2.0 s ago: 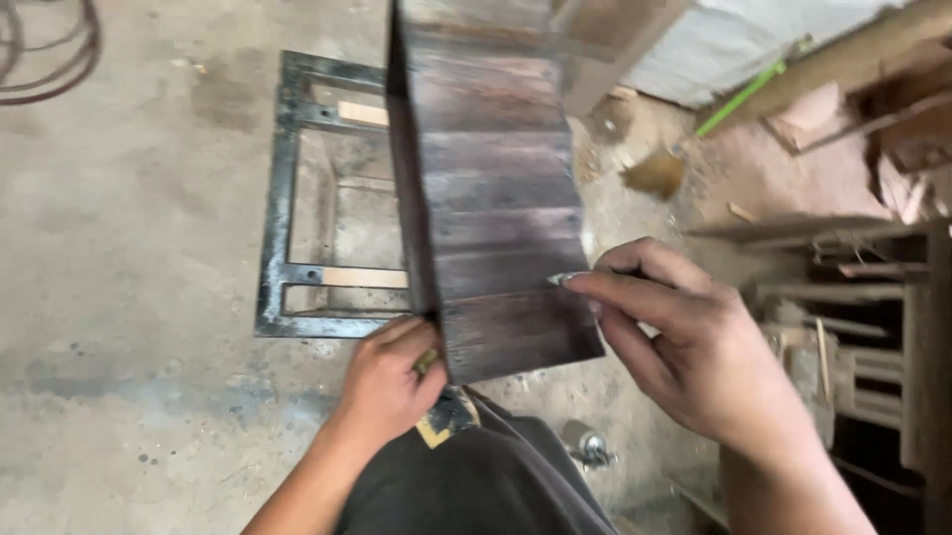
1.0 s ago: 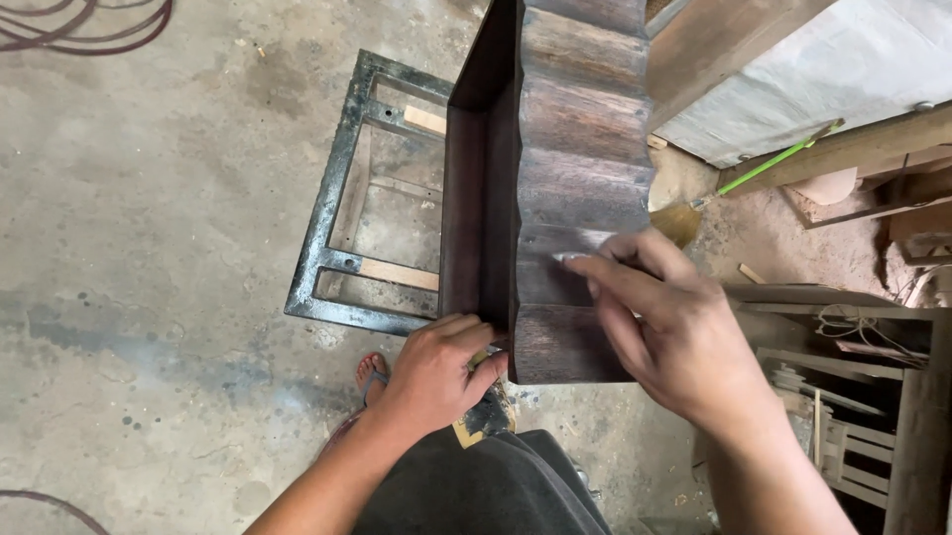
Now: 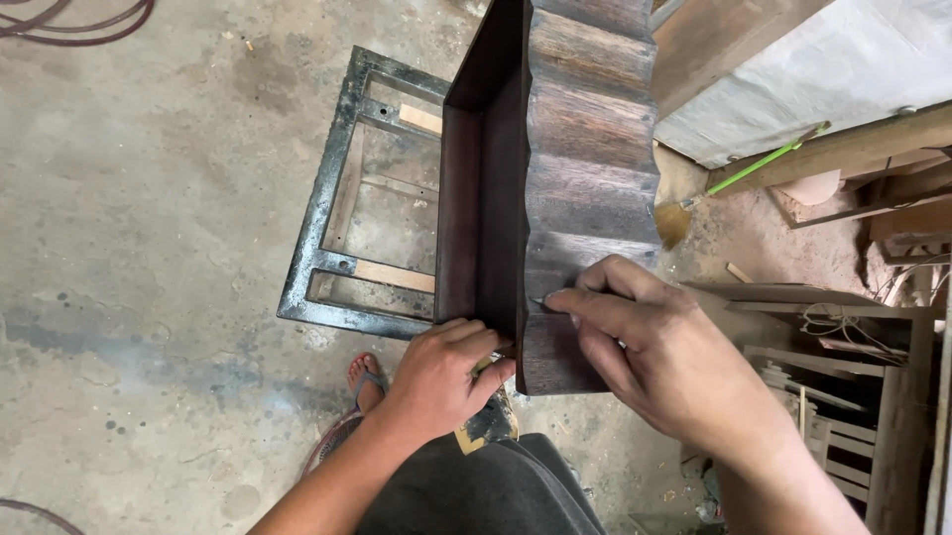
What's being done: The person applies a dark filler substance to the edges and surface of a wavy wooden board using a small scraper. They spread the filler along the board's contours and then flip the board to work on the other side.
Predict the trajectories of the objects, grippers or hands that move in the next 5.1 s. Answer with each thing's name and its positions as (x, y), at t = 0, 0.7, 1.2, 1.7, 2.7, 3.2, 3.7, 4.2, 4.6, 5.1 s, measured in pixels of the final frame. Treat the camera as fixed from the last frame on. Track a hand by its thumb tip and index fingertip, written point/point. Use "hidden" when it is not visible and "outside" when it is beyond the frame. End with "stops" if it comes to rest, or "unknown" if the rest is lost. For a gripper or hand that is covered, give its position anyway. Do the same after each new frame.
dark wooden drawer with wavy front: (553, 198) (552, 204) (552, 216) (552, 223) (555, 224) (554, 223) stops
small metal scraper: (547, 302) (604, 332) (711, 335) (701, 350) (559, 384) (570, 383) (558, 383) (564, 336) (547, 329) (543, 335)
left hand: (513, 364)/(500, 354) (509, 364)/(496, 356) (493, 361)/(477, 363) (484, 357)/(476, 362) (502, 360)/(491, 358) stops
right hand: (582, 328)/(550, 302) (641, 362)/(616, 336) (723, 362)/(717, 338) (716, 373)/(708, 355) (595, 416)/(565, 398) (600, 422)/(574, 391) (592, 420)/(559, 389) (594, 378)/(576, 346) (575, 371)/(552, 340) (574, 378)/(548, 343)

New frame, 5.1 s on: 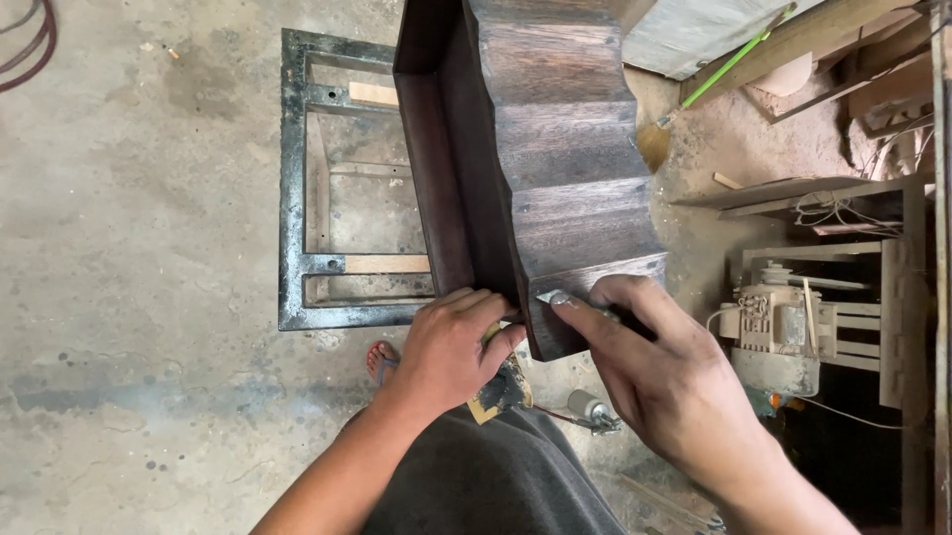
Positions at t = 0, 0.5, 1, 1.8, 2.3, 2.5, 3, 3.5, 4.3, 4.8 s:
dark wooden drawer with wavy front: (531, 175) (532, 170) (538, 146) (505, 117) (504, 123) (529, 119) (540, 142) (463, 193) (449, 183) (452, 198)
small metal scraper: (555, 299) (630, 295) (733, 297) (516, 355) (507, 367) (523, 349) (523, 350) (524, 351) (499, 350) (404, 386)
yellow card with dark filler: (498, 388) (496, 389) (412, 368) (190, 233) (347, 10) (367, 2) outside (357, 15) (373, 21) (354, 60)
left hand: (522, 329)/(505, 326) (522, 330)/(500, 325) (413, 294)/(412, 293) (227, 178)/(227, 185) outside outside outside (397, 55)/(446, 64) (423, 62)/(449, 56) (398, 48)/(391, 46)
right hand: (595, 335)/(562, 306) (673, 317)/(650, 288) (742, 298)/(738, 291) (531, 357)/(550, 336) (508, 343)/(522, 343) (531, 338)/(517, 338) (635, 341)/(598, 353) (540, 325)/(509, 340) (502, 322)/(495, 328) (392, 359)/(408, 360)

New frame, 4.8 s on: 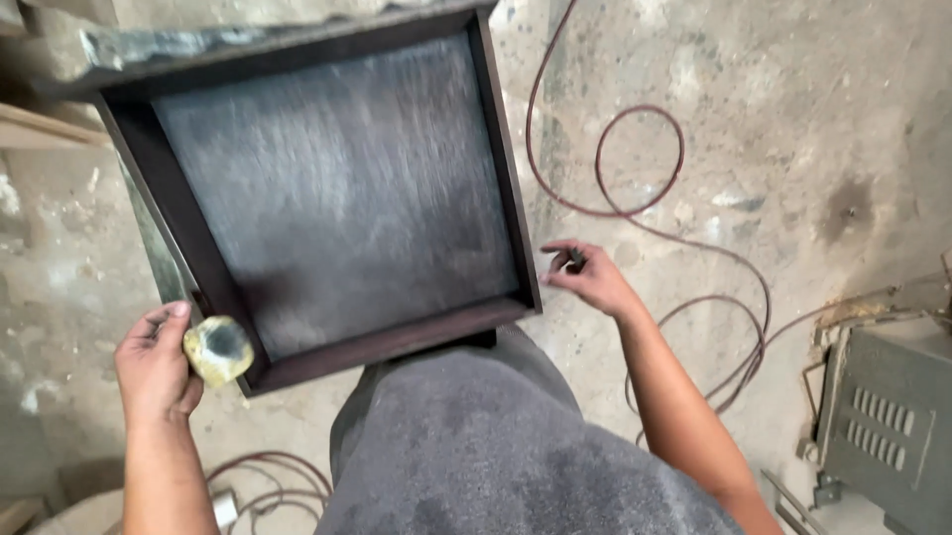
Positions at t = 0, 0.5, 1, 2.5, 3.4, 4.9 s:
dark wooden drawer with wavy front: (335, 193) (335, 193) (335, 193) (335, 193) (335, 193) (357, 196)
small metal scraper: (571, 260) (562, 326) (353, 420) outside outside (505, 256)
yellow card with dark filler: (219, 349) (180, 399) (67, 495) outside outside (114, 260)
left hand: (180, 305)/(181, 312) (168, 412)/(157, 380) (48, 507)/(48, 473) outside outside (110, 197)/(125, 204)
right hand: (543, 275)/(543, 251) (561, 332)/(565, 333) (348, 420)/(348, 414) (4, 174)/outside outside (474, 234)/(487, 236)

